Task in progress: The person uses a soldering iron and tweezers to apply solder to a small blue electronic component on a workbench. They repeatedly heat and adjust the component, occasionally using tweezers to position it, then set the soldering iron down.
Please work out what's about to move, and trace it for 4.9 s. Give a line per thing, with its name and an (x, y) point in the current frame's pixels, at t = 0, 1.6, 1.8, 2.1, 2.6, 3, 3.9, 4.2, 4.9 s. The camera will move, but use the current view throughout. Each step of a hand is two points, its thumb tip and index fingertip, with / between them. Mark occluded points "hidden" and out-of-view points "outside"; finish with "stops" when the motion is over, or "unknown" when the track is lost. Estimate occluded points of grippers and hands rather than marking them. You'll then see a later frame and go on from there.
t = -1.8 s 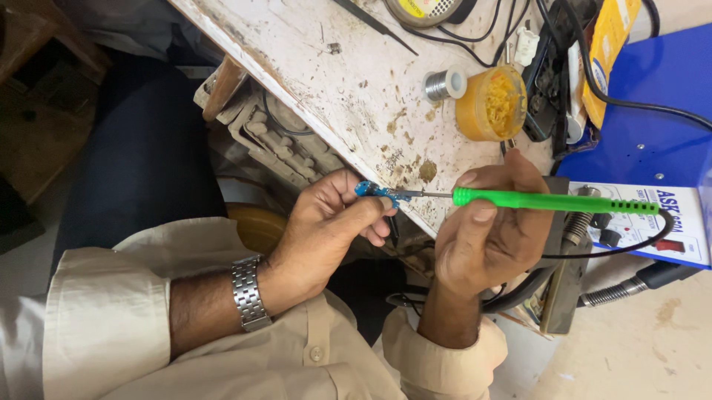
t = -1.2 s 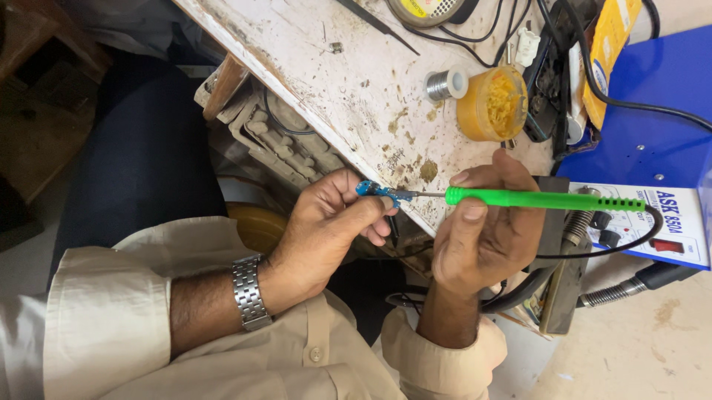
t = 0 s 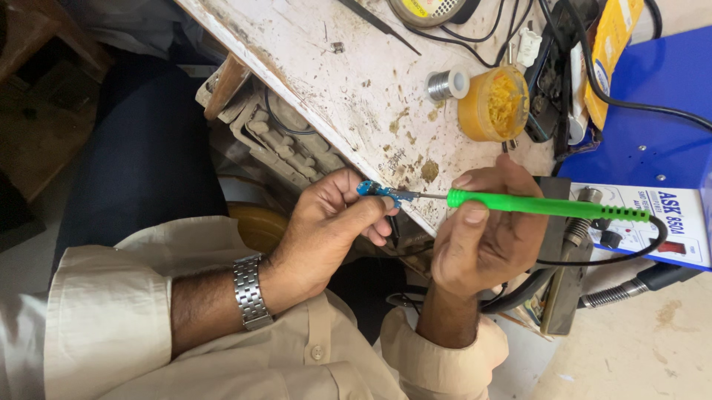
green-handled soldering iron: (517, 203) (523, 198) (517, 198) (516, 193) (515, 188) (518, 172) (581, 215) (581, 276) (476, 281)
small blue circuit board: (383, 192) (390, 192) (387, 192) (385, 189) (384, 188) (385, 186) (377, 191) (378, 222) (405, 279)
left hand: (382, 203)/(387, 203) (386, 204)/(391, 204) (386, 202)/(391, 202) (383, 200)/(388, 200) (384, 199)/(387, 199) (383, 196)/(387, 196) (378, 202)/(383, 200) (375, 236)/(372, 235) (389, 269)/(421, 267)
right hand: (477, 208)/(513, 169) (483, 201)/(516, 166) (478, 199)/(512, 164) (475, 194)/(509, 160) (474, 190)/(512, 155) (477, 176)/(511, 147) (581, 221)/(592, 190) (578, 292)/(598, 273) (424, 280)/(465, 278)

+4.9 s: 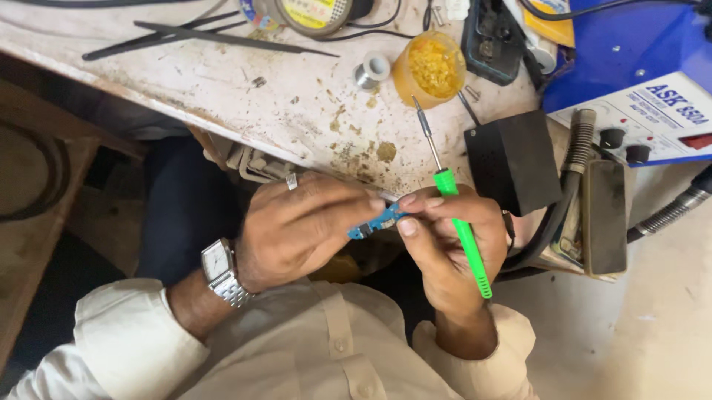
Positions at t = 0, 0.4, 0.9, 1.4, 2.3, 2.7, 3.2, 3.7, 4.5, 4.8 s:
green-handled soldering iron: (453, 206) (456, 195) (457, 188) (457, 179) (454, 181) (453, 184) (439, 174) (450, 169) (440, 196) (465, 169)
small blue circuit board: (376, 222) (388, 203) (396, 198) (396, 188) (379, 186) (378, 191) (364, 168) (323, 134) (320, 130) (315, 127)
left hand: (357, 217)/(374, 203) (366, 213)/(375, 193) (371, 206)/(377, 190) (374, 198)/(376, 183) (367, 200)/(371, 171) (368, 204)/(376, 182) (353, 181)/(360, 158) (318, 119)/(328, 122) (315, 116)/(322, 108) (311, 110)/(314, 99)
right hand: (406, 221)/(438, 206) (407, 206)/(440, 192) (401, 207)/(440, 188) (399, 201)/(443, 177) (394, 197)/(436, 179) (393, 200)/(435, 183) (392, 192)/(426, 174) (460, 185)/(455, 154) (416, 182)/(426, 173) (445, 157)/(461, 143)

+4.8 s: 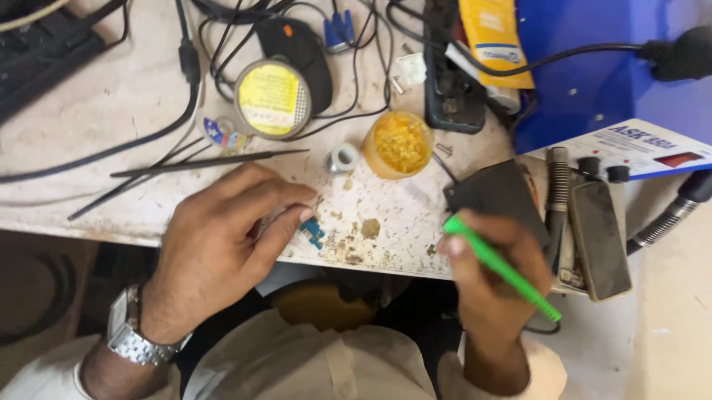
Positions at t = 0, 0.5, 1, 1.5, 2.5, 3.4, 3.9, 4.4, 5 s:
green-handled soldering iron: (476, 244) (467, 176) (436, 261) (421, 287) (449, 270) (460, 279) (460, 280) (485, 296) (478, 335)
small blue circuit board: (311, 229) (316, 224) (313, 233) (315, 263) (323, 269) (323, 280) (324, 283) (319, 294) (322, 320)
left hand: (304, 213)/(305, 200) (306, 251)/(295, 204) (316, 260)/(296, 219) (295, 254)/(295, 247) (306, 281)/(321, 257) (309, 291)/(318, 268) (310, 296)/(321, 270) (308, 306)/(316, 279) (309, 331)/(316, 303)
right hand: (452, 233)/(466, 217) (442, 166)/(449, 164) (419, 254)/(428, 238) (404, 286)/(415, 267) (431, 261)/(435, 248) (441, 270)/(449, 256) (442, 269)/(447, 255) (468, 289)/(469, 276) (452, 330)/(464, 315)

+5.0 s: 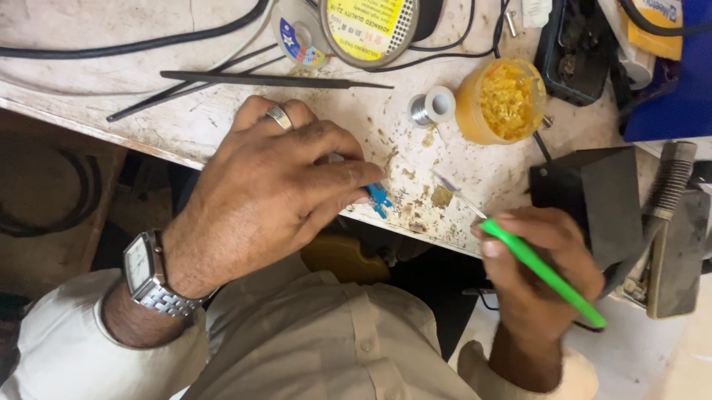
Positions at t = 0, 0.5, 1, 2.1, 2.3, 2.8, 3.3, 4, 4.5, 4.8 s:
green-handled soldering iron: (513, 244) (520, 281) (535, 286) (520, 284) (506, 292) (491, 314) (481, 327) (476, 335) (479, 339) (469, 342)
small blue circuit board: (377, 197) (384, 205) (374, 205) (389, 201) (391, 203) (390, 221) (391, 239) (389, 246) (391, 250) (384, 254)
left hand: (364, 205)/(376, 180) (375, 217)/(380, 191) (368, 219)/(368, 201) (361, 194)/(390, 188) (367, 196)/(392, 186) (369, 220)/(392, 207) (372, 240)/(393, 227) (364, 248)/(390, 237) (366, 252)/(391, 240) (364, 254)/(385, 243)
right hand: (487, 237)/(503, 227) (490, 272)/(501, 252) (510, 280)/(511, 265) (495, 274)/(506, 251) (477, 275)/(493, 257) (463, 299)/(474, 277) (458, 316)/(472, 295) (452, 321)/(467, 303) (452, 325)/(467, 306) (448, 328)/(461, 309)

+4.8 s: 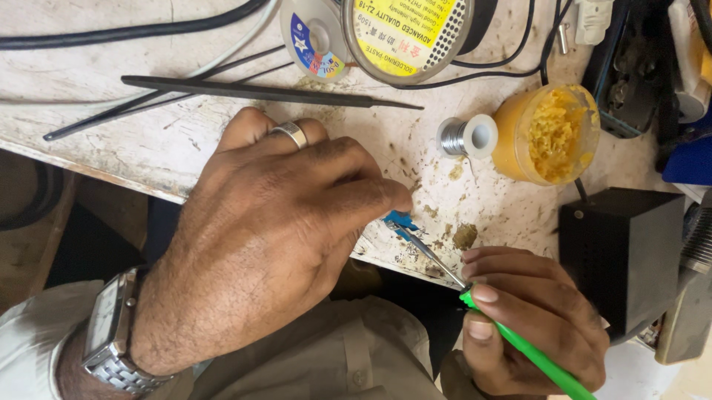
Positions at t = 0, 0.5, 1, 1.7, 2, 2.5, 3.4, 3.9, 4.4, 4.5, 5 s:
green-handled soldering iron: (495, 327) (490, 331) (486, 329) (486, 328) (485, 329) (493, 330) (505, 331) (484, 343) (447, 360) (443, 363) (431, 369)
small blue circuit board: (398, 221) (394, 223) (393, 225) (392, 229) (392, 230) (396, 231) (386, 233) (362, 251) (347, 284) (345, 287) (341, 296)
left hand: (375, 220)/(401, 209) (370, 223)/(396, 210) (370, 224)/(395, 212) (369, 225)/(394, 214) (369, 225)/(395, 218) (373, 229)/(396, 220) (363, 227)/(388, 220) (341, 238)/(369, 239) (330, 270)/(350, 270) (327, 274)/(347, 277) (322, 282)/(343, 285)
right hand: (470, 310)/(486, 289) (466, 316)/(481, 294) (461, 310)/(477, 294) (463, 312)/(477, 294) (461, 313)/(478, 297) (468, 316)/(482, 298) (490, 326)/(506, 304) (463, 335)/(475, 309) (427, 350)/(439, 328) (423, 353)/(434, 332) (411, 359)/(423, 340)

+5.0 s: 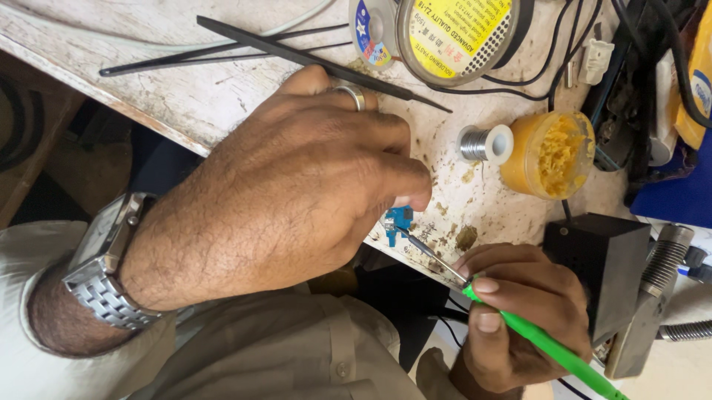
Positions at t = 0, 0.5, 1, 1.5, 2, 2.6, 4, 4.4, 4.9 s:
green-handled soldering iron: (505, 316) (492, 325) (470, 334) (480, 348) (464, 340) (463, 329) (477, 317) (480, 311) (480, 310)
small blue circuit board: (397, 221) (387, 230) (376, 242) (384, 244) (382, 233) (383, 222) (393, 207) (394, 201) (395, 200)
left hand: (373, 204)/(403, 207) (365, 209)/(395, 213) (356, 223)/(383, 224) (373, 232)/(381, 230) (361, 229)/(373, 222) (360, 219)/(378, 212) (369, 198)/(384, 194) stops
right hand: (481, 302)/(490, 284) (471, 313)/(481, 291) (447, 322)/(461, 301) (460, 338)/(470, 318) (441, 316)/(457, 304) (438, 310)/(455, 294) (451, 298)/(466, 283) (451, 294)/(468, 275) (451, 291)/(469, 275)

